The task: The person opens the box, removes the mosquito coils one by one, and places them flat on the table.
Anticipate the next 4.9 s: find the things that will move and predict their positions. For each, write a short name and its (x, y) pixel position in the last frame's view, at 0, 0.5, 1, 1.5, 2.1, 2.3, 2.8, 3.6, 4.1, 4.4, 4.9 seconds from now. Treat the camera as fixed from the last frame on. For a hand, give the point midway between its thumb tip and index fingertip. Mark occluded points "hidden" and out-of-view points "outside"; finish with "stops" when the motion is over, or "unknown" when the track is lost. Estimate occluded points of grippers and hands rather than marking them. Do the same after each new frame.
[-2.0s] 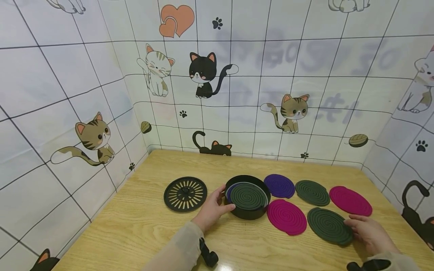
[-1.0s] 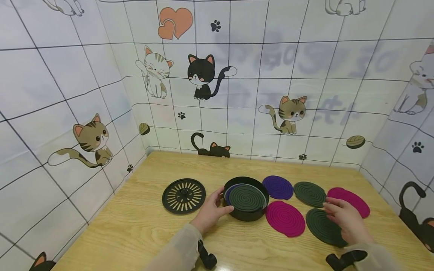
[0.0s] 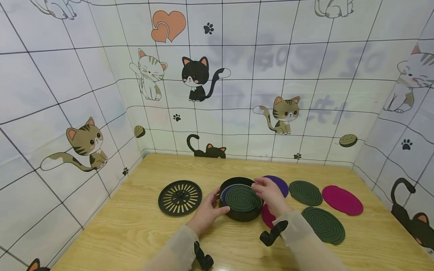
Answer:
right hand: (257, 183) (251, 183) (250, 185) (249, 185) (247, 185) (247, 185) (247, 184) (249, 180) (250, 183) stops

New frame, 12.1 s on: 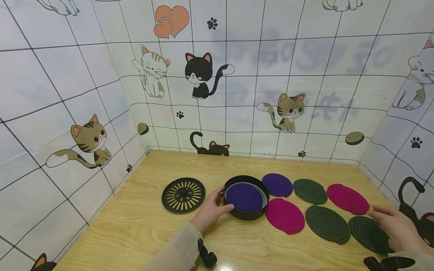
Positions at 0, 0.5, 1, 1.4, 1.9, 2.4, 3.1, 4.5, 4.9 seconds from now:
right hand: (376, 209) (316, 186) (276, 180) (262, 180) (255, 182) (253, 183) stops

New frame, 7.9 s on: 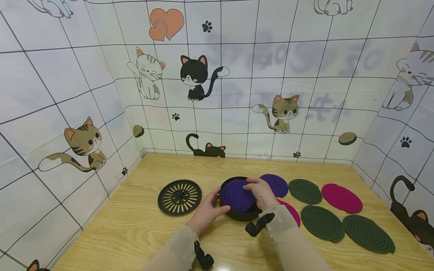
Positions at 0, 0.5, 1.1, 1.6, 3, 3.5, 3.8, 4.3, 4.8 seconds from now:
purple mosquito coil: (238, 195) (237, 195) (237, 195) (237, 194) (252, 188) (271, 192) (280, 202) (294, 221) (305, 244)
right hand: (248, 184) (249, 184) (248, 184) (247, 183) (263, 180) (280, 185) (288, 191) (303, 210) (310, 229)

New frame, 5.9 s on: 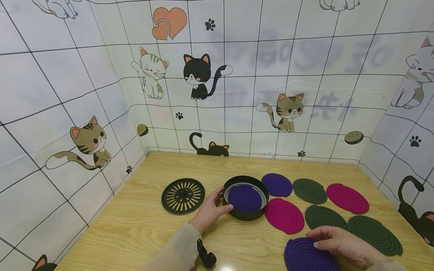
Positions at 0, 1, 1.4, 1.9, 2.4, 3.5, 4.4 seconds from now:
right hand: (317, 242) (318, 236) (303, 212) (274, 186) (260, 180) (251, 183) (249, 183)

